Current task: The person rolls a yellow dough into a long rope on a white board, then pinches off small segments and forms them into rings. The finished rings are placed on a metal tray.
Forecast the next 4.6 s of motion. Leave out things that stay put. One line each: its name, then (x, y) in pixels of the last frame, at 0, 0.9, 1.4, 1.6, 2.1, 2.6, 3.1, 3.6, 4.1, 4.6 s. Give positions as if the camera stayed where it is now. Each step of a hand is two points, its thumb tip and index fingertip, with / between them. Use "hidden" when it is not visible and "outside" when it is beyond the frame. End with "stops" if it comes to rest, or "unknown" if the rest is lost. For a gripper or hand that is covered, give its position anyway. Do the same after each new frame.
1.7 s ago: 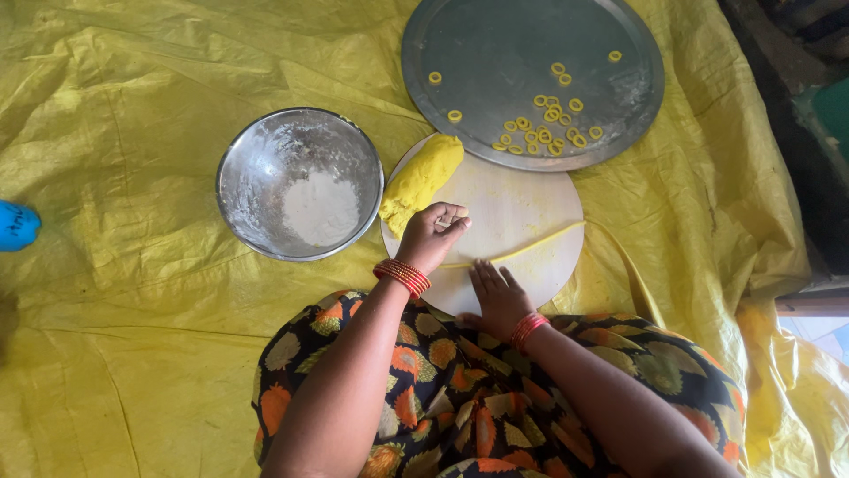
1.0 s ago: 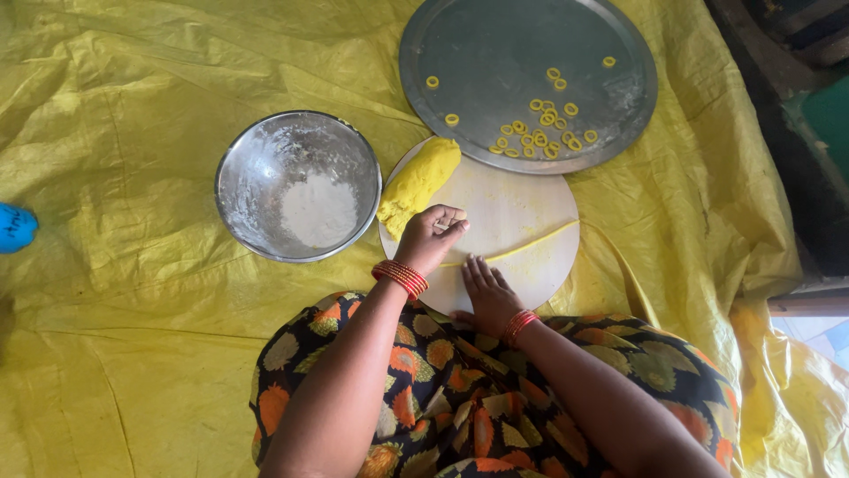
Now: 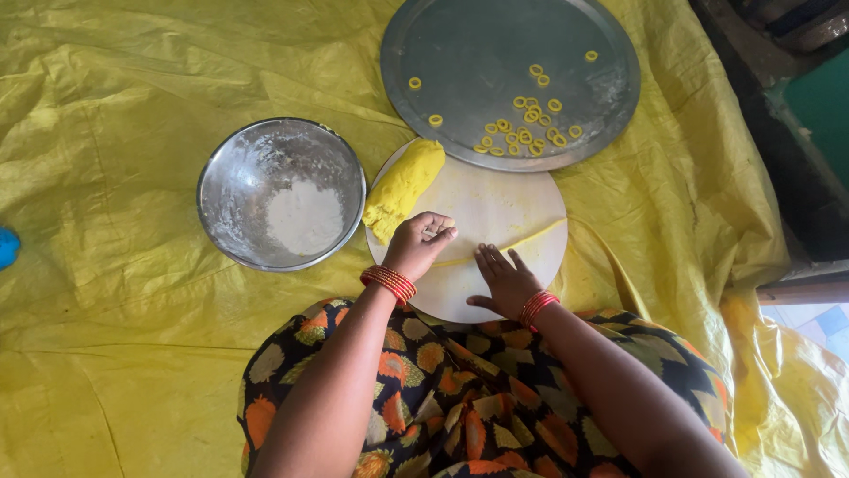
yellow dough rope: (501, 251) (502, 257) (501, 270) (504, 269) (501, 256) (511, 257) (516, 248) (521, 245) stops
left hand: (456, 231)/(450, 225) (456, 232)/(451, 226) (457, 231)/(451, 224) (457, 231)/(452, 225) (458, 231)/(452, 224) (465, 238)/(456, 229) (469, 281)/(460, 257) (469, 296)/(466, 263) stops
right hand: (468, 304)/(479, 253) (465, 314)/(473, 263) (490, 340)/(493, 291) (497, 333)/(503, 282) (481, 301)/(494, 250) (489, 309)/(497, 261) (545, 294)/(545, 249) (522, 291)/(524, 245) (523, 293)/(522, 251) (523, 290)/(520, 253)

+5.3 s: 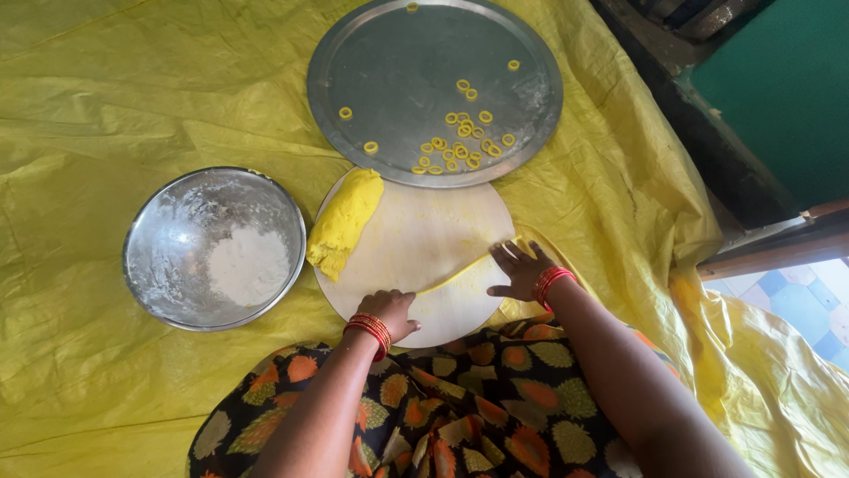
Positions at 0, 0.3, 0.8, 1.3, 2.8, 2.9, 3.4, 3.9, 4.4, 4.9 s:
yellow dough rope: (467, 268) (464, 264) (468, 274) (465, 270) (459, 269) (460, 270) (454, 268) (457, 268) (451, 274) (446, 269)
left hand: (420, 327)/(408, 299) (419, 326)/(408, 300) (419, 325)/(408, 301) (419, 326)/(406, 303) (389, 296)/(389, 300) (388, 298)/(389, 300) (386, 295)/(388, 298) (387, 296)/(389, 299) (366, 286)/(369, 290) (378, 293)/(378, 298)
right hand: (488, 293)/(492, 250) (481, 287)/(484, 244) (503, 319)/(510, 298) (476, 295)/(505, 291) (535, 278)/(527, 288) (537, 279)/(530, 287) (510, 269)/(520, 271) (518, 273)/(517, 271) (506, 271)/(499, 255) (444, 312)/(438, 287)

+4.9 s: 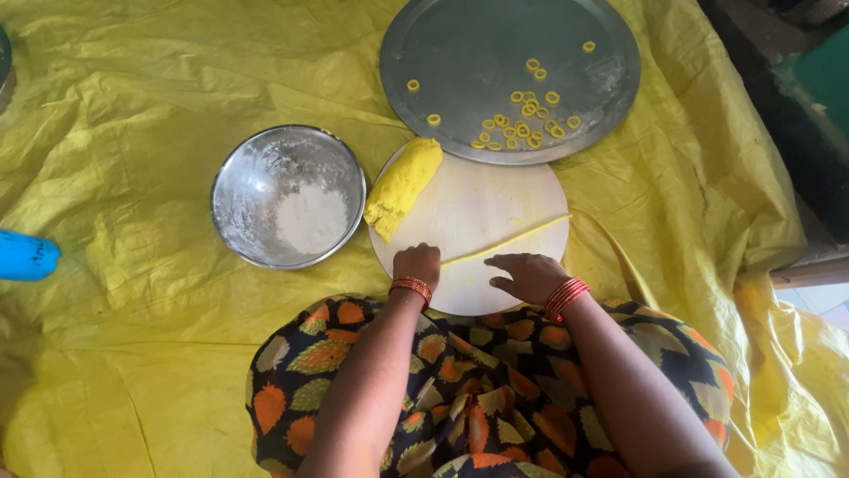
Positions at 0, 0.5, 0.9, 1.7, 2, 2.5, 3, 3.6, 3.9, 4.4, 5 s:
left hand: (431, 258)/(431, 263) (437, 273)/(435, 264) (447, 271)/(450, 272) (454, 272)/(448, 276) (454, 274)/(449, 273) (451, 273)/(453, 275) (452, 272)/(454, 274) (458, 274)/(456, 280) stops
right hand: (490, 281)/(488, 259) (487, 288)/(486, 268) (459, 300)/(473, 291) (458, 299)/(464, 292) (463, 297)/(467, 288) (468, 279)/(464, 272) (467, 273)/(466, 269) (462, 278)/(467, 263) (464, 279)/(467, 269) (466, 278)/(469, 268) (469, 273)/(465, 264)

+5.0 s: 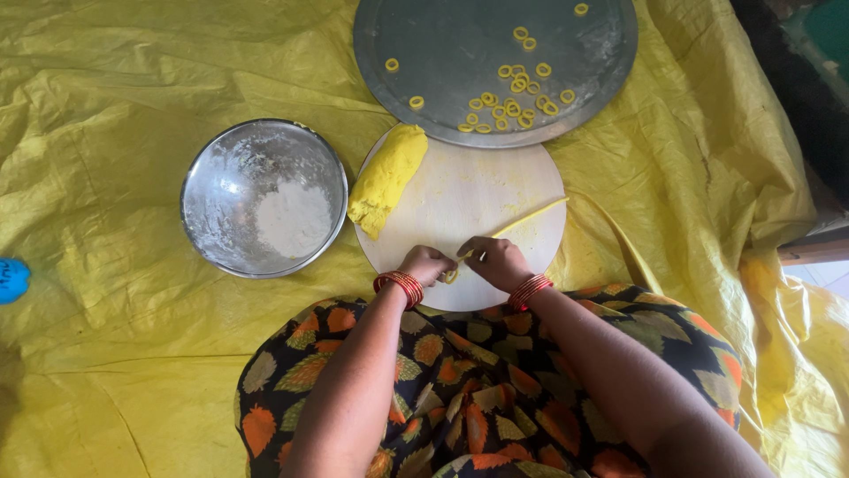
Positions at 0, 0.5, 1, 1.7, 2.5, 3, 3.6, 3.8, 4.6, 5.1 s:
small yellow dough ring: (448, 275) (447, 268) (453, 251) (460, 245) (461, 249) (460, 244) (461, 244) (461, 241) (459, 246) (459, 234)
left hand: (454, 263)/(452, 270) (452, 257)/(449, 264) (450, 239)/(452, 246) (448, 238)/(453, 241) (449, 243)/(455, 244) (450, 233)/(456, 241) (451, 234)/(456, 242) (453, 230)/(455, 243) (451, 234)/(454, 241) (455, 240)/(454, 238)
right hand: (468, 262)/(464, 253) (464, 273)/(463, 266) (467, 260)/(463, 249) (467, 244)/(462, 233) (467, 240)/(465, 235) (470, 236)/(466, 224) (473, 233)/(468, 223) (470, 239)/(468, 225) (470, 240)/(461, 231) (466, 242)/(464, 224)

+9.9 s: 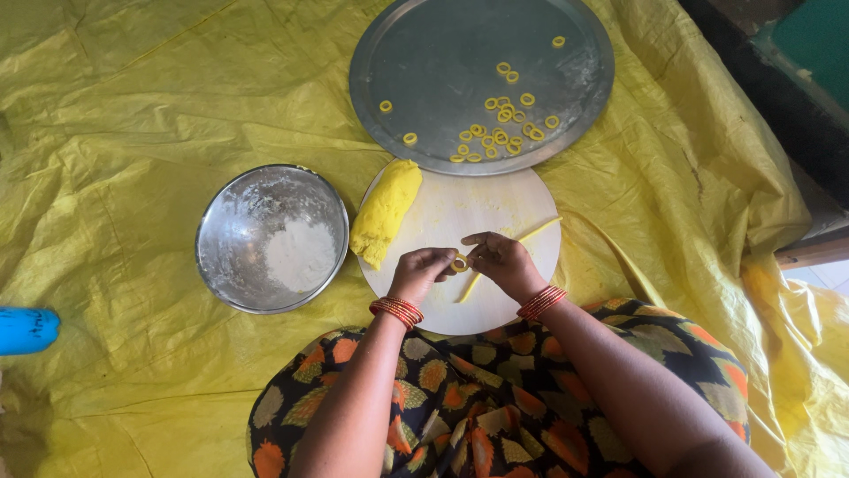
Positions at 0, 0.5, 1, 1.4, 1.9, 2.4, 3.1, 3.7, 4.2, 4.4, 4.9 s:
small yellow dough ring: (459, 263) (460, 265) (457, 259) (457, 253) (466, 255) (467, 262) (459, 258) (462, 263) (466, 163) (435, 136) (431, 96)
left hand: (453, 257)/(455, 256) (453, 266)/(456, 259) (453, 263)/(453, 255) (454, 256)/(446, 251) (458, 254)/(460, 263) (457, 260)/(462, 262) (454, 249)/(458, 257) (446, 247)/(446, 240) (426, 239)/(429, 229) (422, 238)/(425, 228) (432, 245)/(433, 236)
right hand: (473, 263)/(467, 242) (470, 264)/(463, 245) (475, 258)/(468, 241) (469, 262)/(471, 253) (475, 256)/(473, 245) (472, 260)/(467, 251) (476, 252)/(468, 237) (476, 265)/(476, 254) (469, 171)/(473, 152) (480, 166)/(483, 151) (527, 272)/(533, 255)

